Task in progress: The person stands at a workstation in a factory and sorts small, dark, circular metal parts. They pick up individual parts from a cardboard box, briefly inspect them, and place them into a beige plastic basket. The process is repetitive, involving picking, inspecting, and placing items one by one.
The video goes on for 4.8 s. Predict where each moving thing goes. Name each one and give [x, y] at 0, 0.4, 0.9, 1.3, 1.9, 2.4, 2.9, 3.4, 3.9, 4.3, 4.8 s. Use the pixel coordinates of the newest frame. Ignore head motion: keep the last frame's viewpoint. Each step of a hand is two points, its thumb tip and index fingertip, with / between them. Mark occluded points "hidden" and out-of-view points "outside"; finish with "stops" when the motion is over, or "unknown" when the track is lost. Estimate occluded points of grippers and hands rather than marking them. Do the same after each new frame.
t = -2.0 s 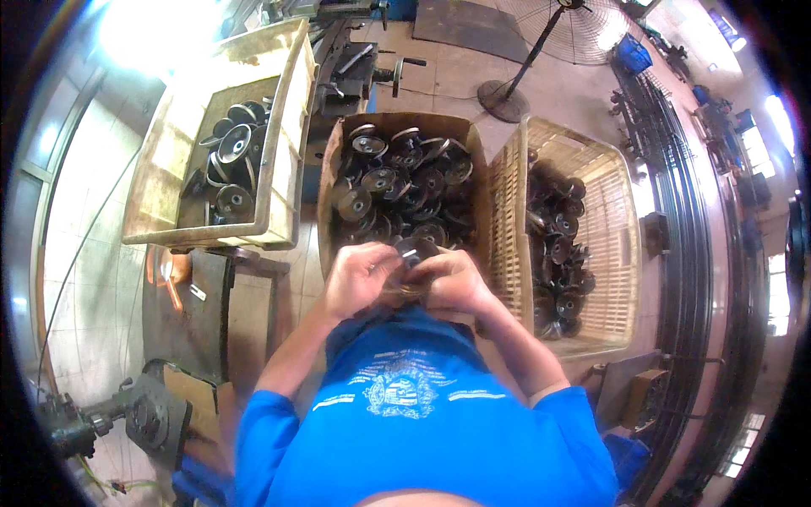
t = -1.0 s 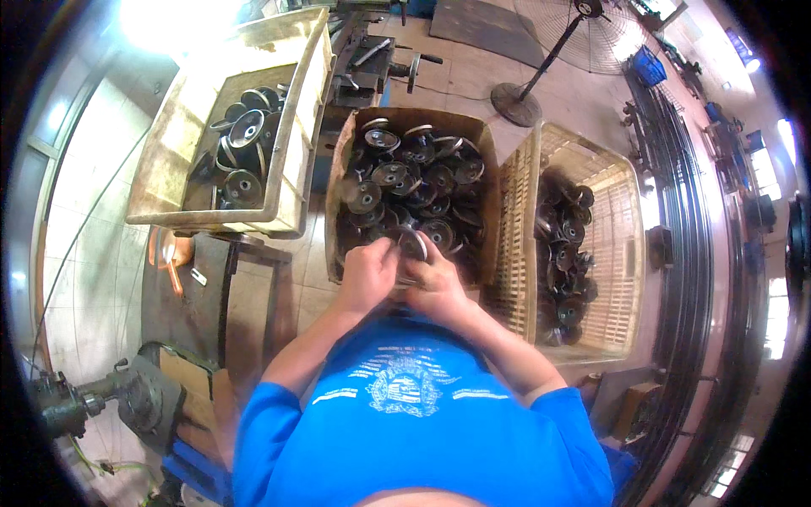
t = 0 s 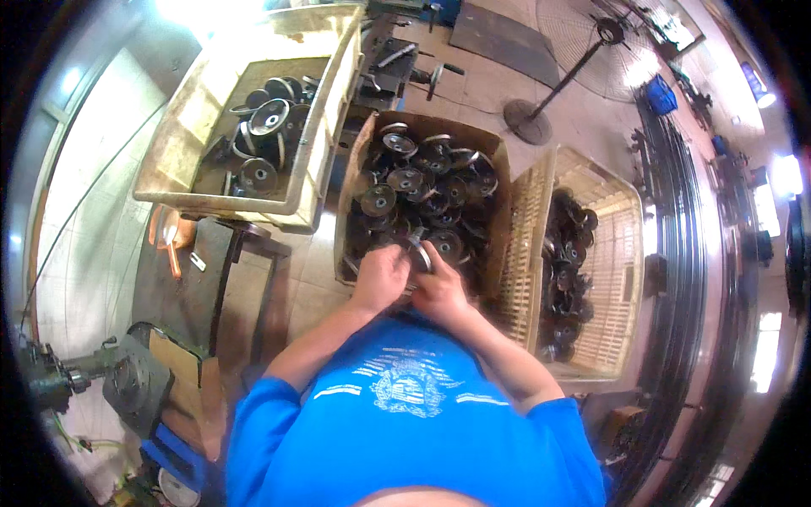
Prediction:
thin metal pin tool: hidden [399, 247] [389, 250] [382, 252] [370, 256] [404, 251] [441, 246] [423, 248] [431, 250] [428, 248] [421, 253]
dark round metal part: [418, 255] [418, 213] hidden hidden hidden hidden hidden hidden hidden hidden hidden
dark round metal part: hidden hidden hidden hidden [555, 274] [593, 290] [471, 245] [425, 250] [433, 249] [432, 248] [431, 223]
left hand: [406, 255]/[404, 260] [397, 255]/[396, 258] [324, 262]/[327, 274] [330, 268]/[334, 277] [365, 262]/[365, 271] [396, 257]/[395, 266] [433, 258]/[430, 258] [419, 254]/[418, 255] [426, 255]/[428, 253] [421, 254]/[423, 252] [411, 261]/[413, 255]
right hand: [417, 290]/[414, 278] [429, 244]/[420, 212] [268, 89]/[271, 92] [458, 180]/[447, 147] [552, 285]/[560, 281] [602, 301]/[595, 291] [494, 282]/[469, 262] [437, 291]/[428, 278] [434, 289]/[434, 271] [428, 291]/[422, 271] [440, 254]/[428, 225]

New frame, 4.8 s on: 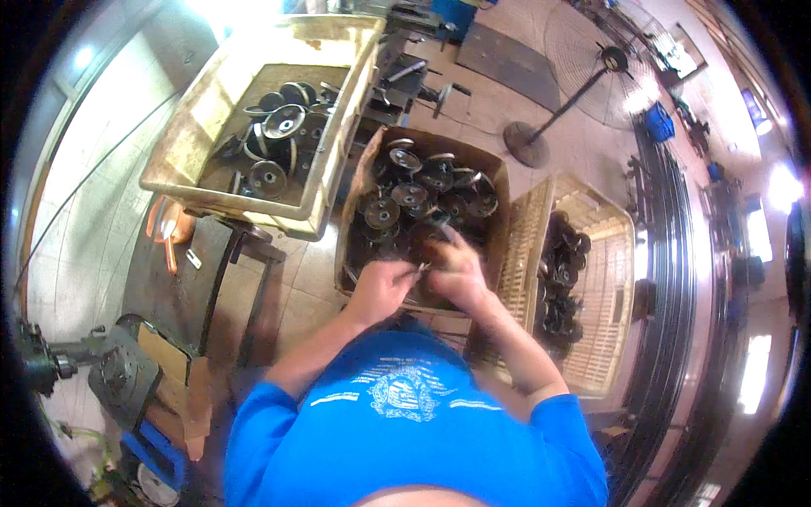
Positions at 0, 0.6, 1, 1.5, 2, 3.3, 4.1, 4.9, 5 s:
thin metal pin tool: [422, 267] [407, 275] [398, 280] [388, 285] [385, 288] [406, 255] stops
dark round metal part: [432, 238] hidden hidden hidden hidden [325, 95] stops
dark round metal part: hidden hidden hidden [574, 327] [581, 305] [408, 255] [412, 261] [409, 258] [408, 252]
left hand: [412, 274]/[414, 269] [294, 294]/[299, 304] [334, 285]/[334, 294] [384, 287]/[382, 293] [380, 293]/[380, 299] [400, 262]/[397, 260] [402, 262]/[401, 266] [400, 262]/[401, 260] [399, 263]/[399, 259]
right hand: [440, 269]/[430, 241] [306, 77]/[307, 80] [395, 114]/[393, 87] [576, 324]/[578, 324] [583, 314]/[584, 304] [435, 281]/[407, 265] [426, 297]/[408, 277] [419, 300]/[408, 280] [416, 293]/[405, 269]

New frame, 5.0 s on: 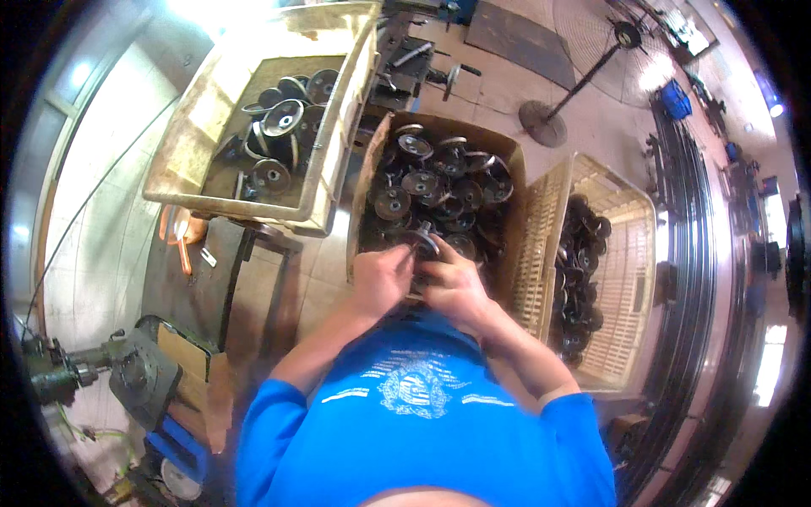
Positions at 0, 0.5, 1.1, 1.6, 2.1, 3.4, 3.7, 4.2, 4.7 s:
thin metal pin tool: [413, 247] [369, 257] hidden hidden [414, 280] [451, 254] [452, 256] [429, 250] [409, 244]
dark round metal part: [419, 245] [300, 64] hidden hidden hidden hidden hidden hidden hidden
dark round metal part: hidden hidden hidden [572, 339] [571, 342] [455, 264] [458, 265] [448, 268] [489, 245]
left hand: [410, 257]/[410, 252] [363, 269]/[364, 268] [342, 274]/[345, 280] [408, 275]/[407, 276] [409, 283]/[409, 284] [443, 263]/[439, 262] [444, 265]/[441, 265] [439, 261]/[437, 263] [408, 256]/[406, 260]
right hand: [429, 287]/[417, 263] [316, 80]/[309, 73] [401, 115]/[388, 87] [574, 344]/[576, 343] [566, 338]/[570, 341] [465, 305]/[451, 294] [464, 308]/[452, 297] [436, 313]/[438, 286] [494, 244]/[487, 239]

